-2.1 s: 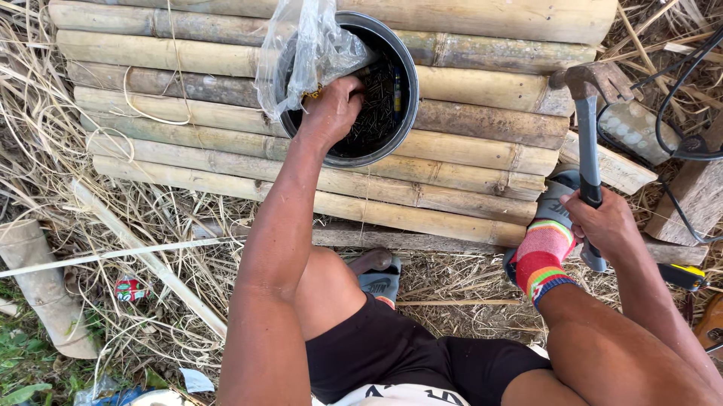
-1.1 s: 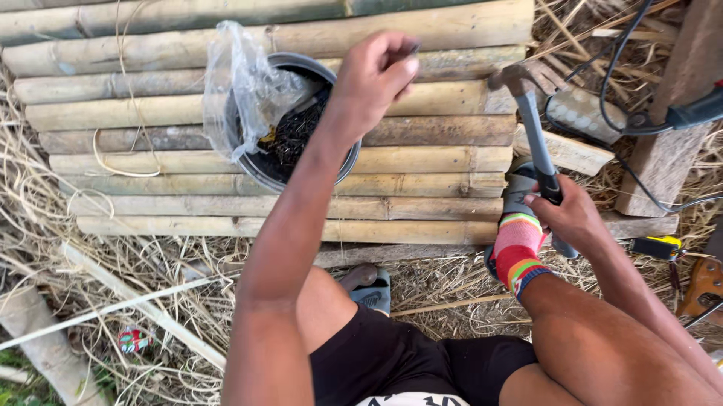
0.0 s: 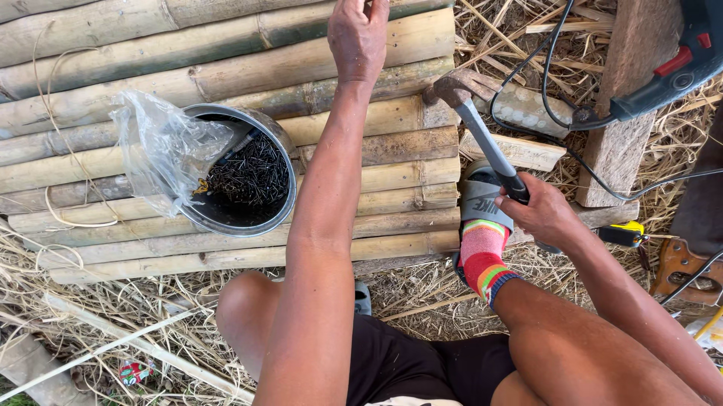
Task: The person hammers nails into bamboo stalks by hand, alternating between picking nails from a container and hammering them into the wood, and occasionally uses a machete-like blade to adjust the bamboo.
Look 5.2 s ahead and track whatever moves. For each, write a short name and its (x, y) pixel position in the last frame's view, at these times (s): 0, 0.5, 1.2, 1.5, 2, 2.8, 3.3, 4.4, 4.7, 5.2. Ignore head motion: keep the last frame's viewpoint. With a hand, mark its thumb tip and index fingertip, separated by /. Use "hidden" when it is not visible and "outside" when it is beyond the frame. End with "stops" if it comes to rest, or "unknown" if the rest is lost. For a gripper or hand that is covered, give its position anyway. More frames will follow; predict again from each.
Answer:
claw hammer with grey handle: (490, 149) (491, 148) (490, 149) (493, 143) (492, 66) (525, 39) (490, 55) (507, 87) (588, 42) (474, 133)
left hand: outside outside outside (378, 44)/(332, 11) (374, 88)/(329, 57) (381, 89)/(334, 56) (381, 89)/(333, 54) (377, 93)/(328, 59) (377, 90)/(329, 55) (377, 94)/(330, 61)
right hand: (497, 201)/(507, 198) (500, 201)/(508, 198) (500, 201)/(508, 197) (504, 189)/(519, 183) (493, 116)/(515, 108) (502, 121)/(524, 114) (485, 136)/(505, 131) (507, 145)/(526, 144) (545, 130)/(568, 132) (491, 169)/(509, 157)

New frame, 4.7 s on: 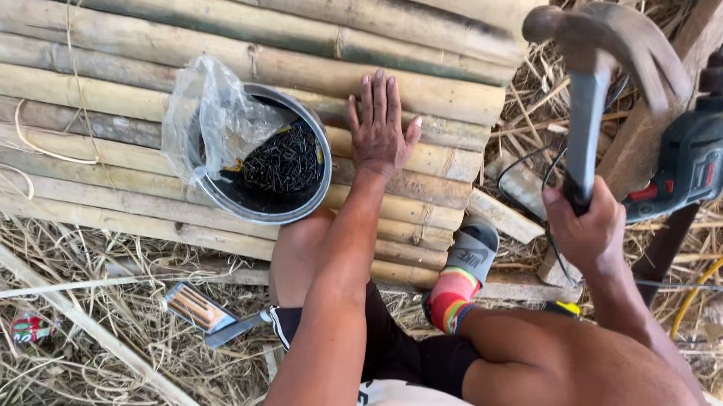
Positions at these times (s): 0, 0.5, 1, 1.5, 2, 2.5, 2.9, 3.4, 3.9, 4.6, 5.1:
claw hammer with grey handle: (582, 147) (470, 188) (466, 191) (460, 198) stops
machete with wooden handle: (239, 329) (239, 329) (239, 329) (239, 329) (239, 329) (239, 329) (239, 329) (239, 329) (239, 329) (222, 345) (150, 335)
left hand: (417, 127)/(390, 85) (414, 130)/(388, 90) (412, 126)/(386, 85) (408, 122)/(379, 83) (407, 124)/(380, 85) (412, 128)/(386, 91) (408, 126)/(382, 90) (410, 130)/(379, 91) (224, 278)/(223, 270) (270, 327)/(265, 318) (172, 346)/(155, 341)
right hand: (550, 199)/(563, 205) (486, 220)/(500, 214) (500, 253)/(506, 249) (547, 258)/(547, 280) (536, 273)/(531, 292) (547, 271)/(537, 283) (524, 273)/(519, 281) (499, 232)/(493, 232) (412, 245)/(422, 244) (418, 240)/(430, 251) (419, 247)/(430, 257)

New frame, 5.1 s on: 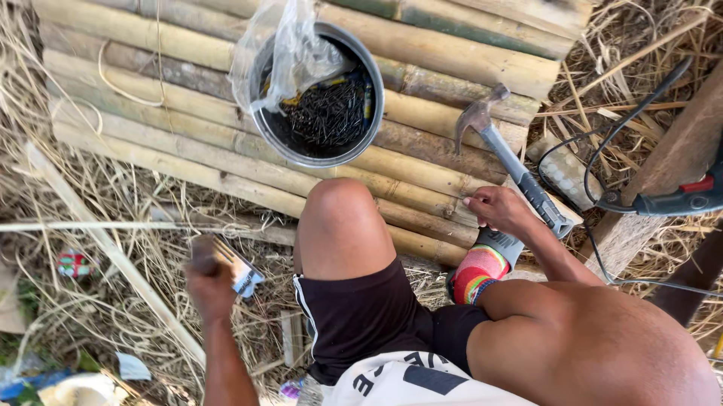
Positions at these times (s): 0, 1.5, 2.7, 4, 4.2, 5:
claw hammer with grey handle: (514, 169) (514, 169) (514, 169) (572, 190) (543, 174) (558, 183)
machete with wooden handle: (207, 257) (452, 84) (473, 72) (461, 89) (468, 91) (470, 79)
left hand: (224, 268)/(211, 262) (394, 66)/(410, 68) (416, 48)/(420, 51) (400, 55)/(399, 67) (409, 53)/(409, 65) (406, 53)/(410, 63)
right hand: (465, 201)/(476, 215) (606, 32)/(599, 39) outside (547, 193)/(547, 197) (526, 186)/(527, 196) (528, 177)/(532, 183)

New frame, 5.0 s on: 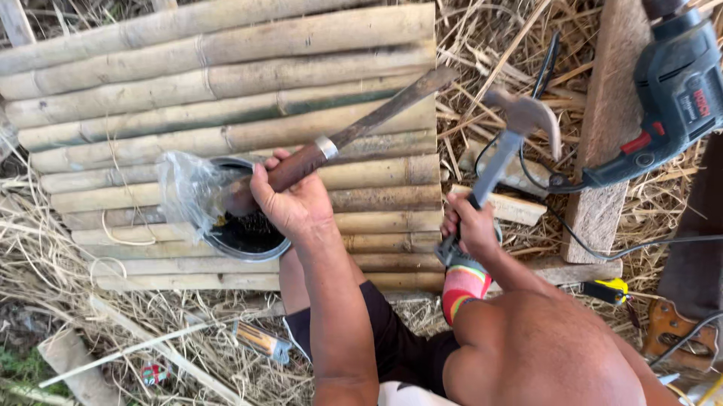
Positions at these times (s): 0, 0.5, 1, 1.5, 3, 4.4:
claw hammer with grey handle: (488, 180) (448, 163) (446, 152) (426, 154) (466, 153) (484, 160)
machete with wooden handle: (345, 138) (337, 138) (342, 145) (342, 148) (359, 165) (365, 180)
left hand: (253, 169)/(261, 174) (253, 177)/(263, 179) (262, 182)/(272, 179) (256, 183)/(270, 179) (316, 222)/(300, 203) (329, 241)/(314, 213)
right hand: (446, 193)/(454, 196) (432, 190)/(439, 201) (421, 182)/(427, 187) (411, 189)/(421, 198) (436, 182)/(444, 190) (451, 189)/(457, 195)

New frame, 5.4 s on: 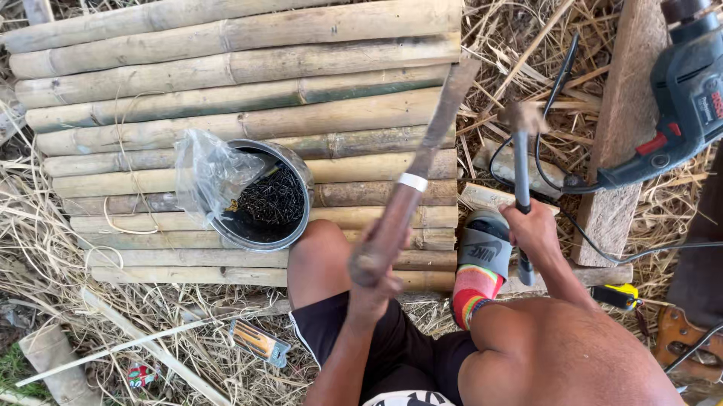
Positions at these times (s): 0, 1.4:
claw hammer with grey handle: (522, 186) (489, 178)
machete with wooden handle: (421, 166) (523, 173)
left hand: (395, 285)/(375, 224) (406, 195)/(375, 154)
right hand: (501, 206)/(509, 216) (545, 218)/(544, 221)

